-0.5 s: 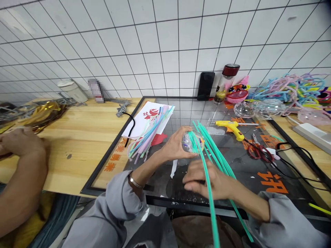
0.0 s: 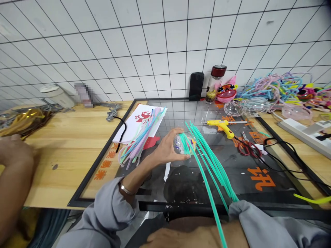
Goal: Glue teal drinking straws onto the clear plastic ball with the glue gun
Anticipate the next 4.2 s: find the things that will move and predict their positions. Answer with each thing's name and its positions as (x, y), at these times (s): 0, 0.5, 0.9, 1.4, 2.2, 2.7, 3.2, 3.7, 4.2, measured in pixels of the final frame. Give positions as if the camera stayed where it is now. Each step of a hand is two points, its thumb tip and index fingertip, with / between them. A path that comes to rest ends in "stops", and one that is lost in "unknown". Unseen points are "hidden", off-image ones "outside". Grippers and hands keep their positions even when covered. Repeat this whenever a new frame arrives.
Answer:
gold foil sheet with tan paper backing: hidden hidden (171, 201) (176, 176) (185, 161) (185, 198) (185, 202) (188, 211) (188, 214)
left hand: (188, 157)/(185, 134) (187, 157)/(185, 134) (189, 157)/(185, 133) (188, 153)/(183, 131) (188, 148)/(183, 129) (189, 153)/(184, 130) stops

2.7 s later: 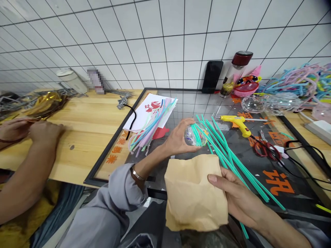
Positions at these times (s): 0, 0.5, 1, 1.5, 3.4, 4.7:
gold foil sheet with tan paper backing: (195, 193) (197, 198) (199, 207) (199, 210) (226, 218) hidden
right hand: (208, 175)/(196, 169) (213, 185)/(194, 176) (224, 189)/(198, 184) (221, 190)/(198, 187) (219, 196)/(203, 192) outside

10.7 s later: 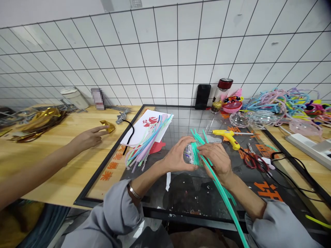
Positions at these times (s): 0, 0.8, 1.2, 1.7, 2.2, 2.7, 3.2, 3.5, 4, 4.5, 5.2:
yellow glue gun: (228, 135) (228, 135) (228, 135) (228, 135) (228, 135) (228, 135) (226, 134) (228, 131) (232, 127) (224, 132) (221, 134)
left hand: (197, 169)/(197, 142) (196, 168)/(194, 137) (197, 169)/(196, 138) (196, 169)/(196, 140) (198, 170)/(198, 140) (198, 167)/(197, 141) (197, 165)/(196, 140) (197, 164)/(196, 140) (196, 161)/(194, 137) stops
right hand: (203, 157)/(198, 155) (203, 157)/(196, 156) (203, 157)/(198, 156) (202, 158)/(196, 156) (203, 157)/(197, 156) (207, 153)/(201, 148) (222, 136)/(233, 136) (225, 134)/(234, 135) (227, 132)/(235, 130) (220, 138)/(229, 137) (218, 140)/(227, 140)

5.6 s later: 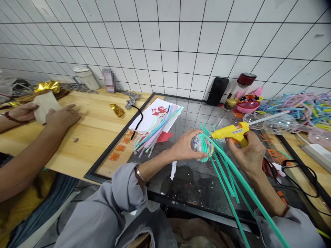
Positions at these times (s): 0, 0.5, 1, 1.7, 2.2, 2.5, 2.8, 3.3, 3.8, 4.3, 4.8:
right hand: (229, 138)/(238, 139) (230, 139)/(240, 142) (229, 139)/(240, 142) (229, 138)/(240, 143) (230, 139)/(241, 144) (231, 139)/(241, 143) (232, 139)/(242, 144) (231, 139)/(241, 144) (231, 139)/(243, 145) stops

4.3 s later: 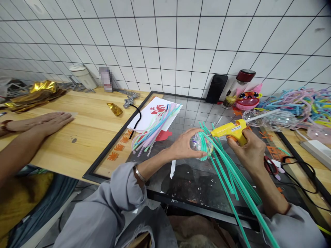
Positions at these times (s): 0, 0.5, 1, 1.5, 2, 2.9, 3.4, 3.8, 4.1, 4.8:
right hand: (230, 137)/(241, 143) (230, 137)/(243, 144) (230, 137)/(240, 143) (231, 138)/(243, 145) (230, 137)/(242, 144) (229, 138)/(235, 143) (230, 135)/(237, 138) (232, 132)/(237, 138) (231, 132)/(237, 137) (220, 142)/(221, 142)

